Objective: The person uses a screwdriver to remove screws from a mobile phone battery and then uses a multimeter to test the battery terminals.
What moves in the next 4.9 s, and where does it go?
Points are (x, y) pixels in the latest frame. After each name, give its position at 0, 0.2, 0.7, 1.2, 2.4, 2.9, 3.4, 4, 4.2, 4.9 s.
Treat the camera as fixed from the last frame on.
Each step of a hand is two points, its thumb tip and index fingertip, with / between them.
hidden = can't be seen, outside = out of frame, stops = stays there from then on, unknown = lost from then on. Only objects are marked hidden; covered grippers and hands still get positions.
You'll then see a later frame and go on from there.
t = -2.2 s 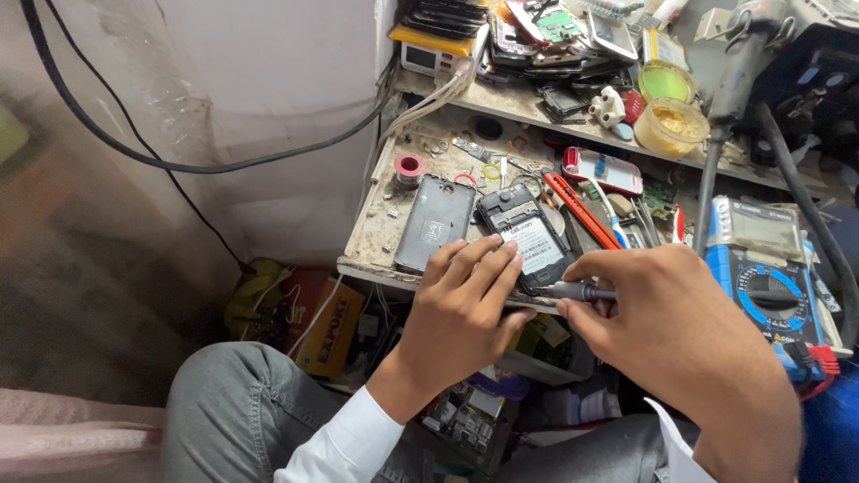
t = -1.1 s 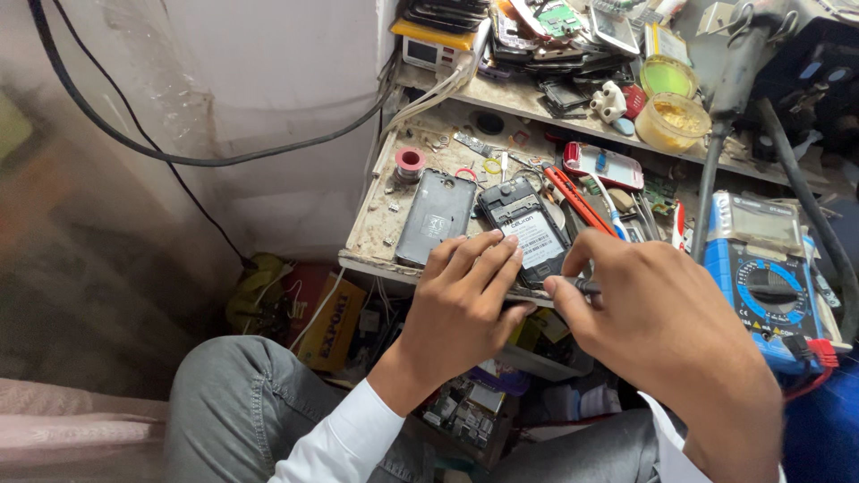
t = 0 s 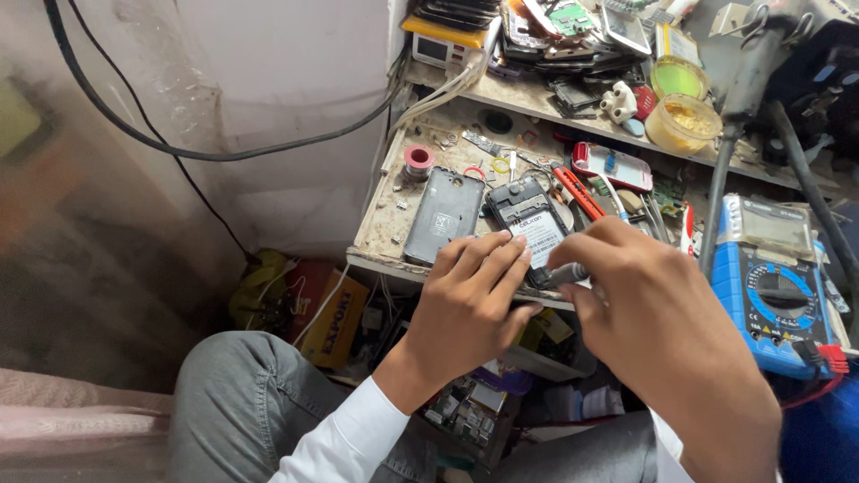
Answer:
right hand: (559, 285)/(557, 262) (553, 273)/(582, 259) (538, 289)/(559, 251) (566, 284)/(563, 255) (560, 281)/(567, 242) (560, 283)/(563, 238) (558, 294)/(569, 247) (561, 284)/(560, 240) (560, 285)/(567, 242) (558, 290)/(556, 242)

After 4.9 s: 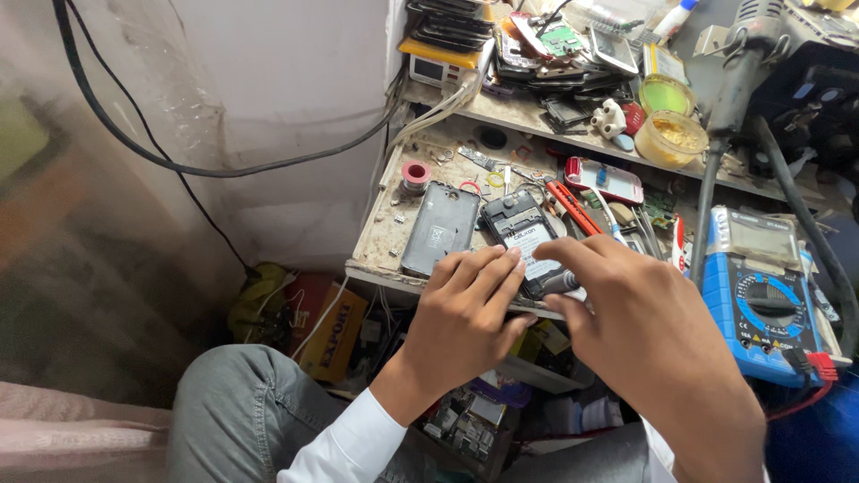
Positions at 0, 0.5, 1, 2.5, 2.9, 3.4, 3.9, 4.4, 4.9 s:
left hand: (521, 318)/(519, 262) (539, 331)/(529, 278) (528, 319)/(524, 278) (533, 322)/(527, 281) stops
right hand: (553, 300)/(550, 253) (547, 284)/(551, 249) (545, 296)/(534, 254) (560, 301)/(548, 251) (549, 307)/(553, 277) (546, 280)/(575, 276) (549, 285)/(568, 275) (541, 306)/(562, 279) (560, 294)/(576, 283)

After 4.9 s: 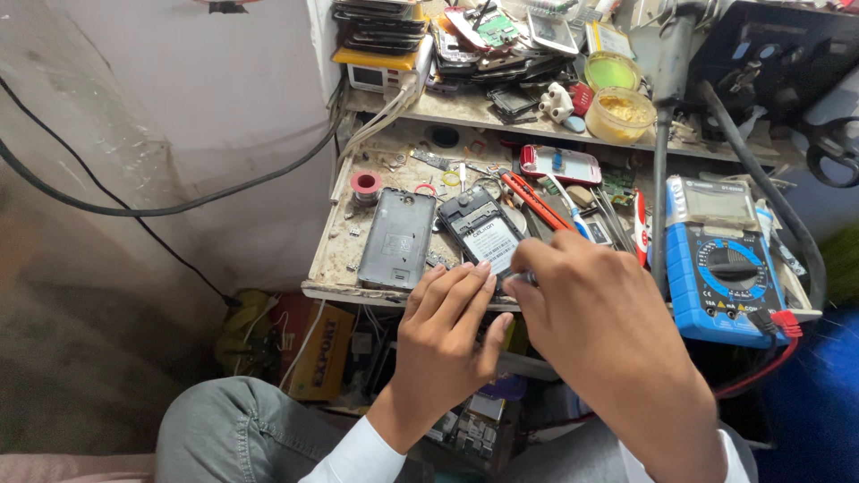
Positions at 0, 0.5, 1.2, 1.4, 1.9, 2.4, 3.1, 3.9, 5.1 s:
right hand: (516, 286)/(532, 273) (499, 283)/(531, 274) (507, 280)/(536, 283) (495, 297)/(502, 256) (516, 286)/(542, 278) (506, 309)/(511, 271) (512, 293)/(522, 281) (517, 298)/(499, 259) (507, 301)/(516, 265)

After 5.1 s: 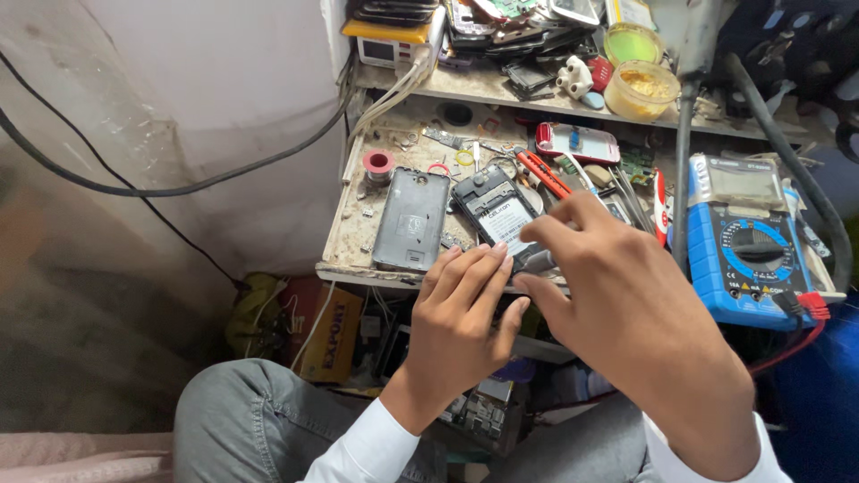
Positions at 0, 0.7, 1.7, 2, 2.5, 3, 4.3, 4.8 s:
right hand: (526, 277)/(535, 240) (518, 279)/(534, 243) (522, 271)/(541, 250) (527, 288)/(535, 252) (546, 282)/(549, 264) (523, 279)/(557, 273) (534, 282)/(523, 252) (528, 266)/(563, 272)

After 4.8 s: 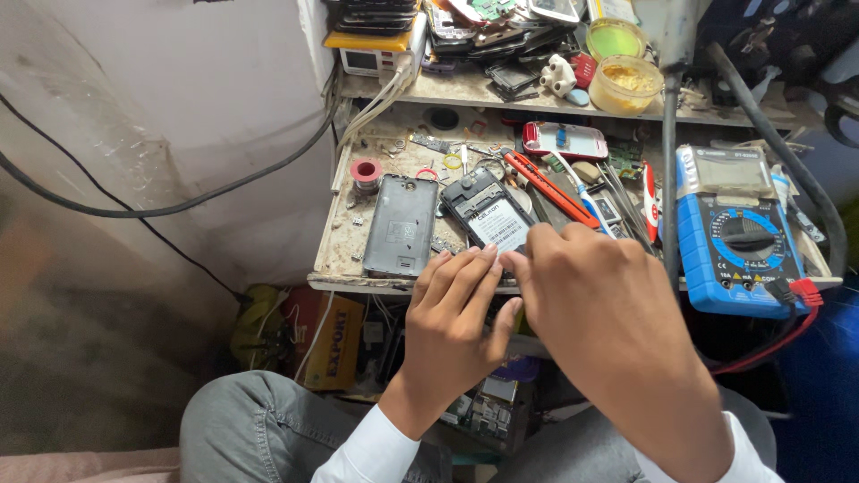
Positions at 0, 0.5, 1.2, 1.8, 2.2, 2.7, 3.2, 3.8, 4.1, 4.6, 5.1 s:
left hand: (508, 300)/(496, 260) (509, 302)/(495, 262) (507, 299)/(495, 259) (507, 300)/(495, 258) (505, 297)/(497, 269) (531, 346)/(517, 353) (550, 357)/(542, 357) (487, 293)/(470, 258) (493, 290)/(485, 261) (494, 294)/(489, 261) (491, 299)/(493, 261)
right hand: (516, 267)/(550, 270) (529, 294)/(522, 269) (523, 292)/(519, 270) (519, 265)/(559, 266) (524, 279)/(534, 253) (529, 284)/(535, 269) (524, 275)/(539, 256) (517, 275)/(544, 270) (529, 286)/(535, 266) (559, 302)/(533, 269) (550, 280)/(528, 251)

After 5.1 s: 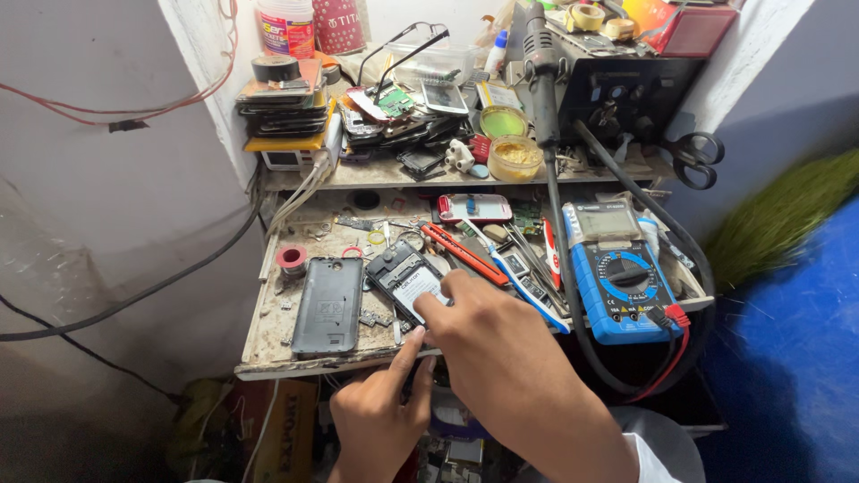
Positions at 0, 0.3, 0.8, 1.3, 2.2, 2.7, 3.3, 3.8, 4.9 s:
small grey precision screwdriver: hidden hidden hidden hidden (434, 336) (443, 335) (439, 270) (414, 274) (494, 240)
left hand: (422, 364)/(417, 328) (423, 363)/(417, 330) (427, 365)/(416, 333) (426, 367)/(419, 330) (426, 368)/(419, 332) (424, 370)/(417, 332) (424, 370)/(413, 331) (424, 381)/(405, 395) (357, 327)/(344, 304)
right hand: (460, 340)/(437, 316) (450, 351)/(432, 323) (443, 351)/(418, 327) (444, 343)/(423, 318) (457, 345)/(451, 333) (437, 346)/(435, 337) (428, 275)/(435, 259) (408, 266)/(404, 266) (489, 256)/(492, 231)

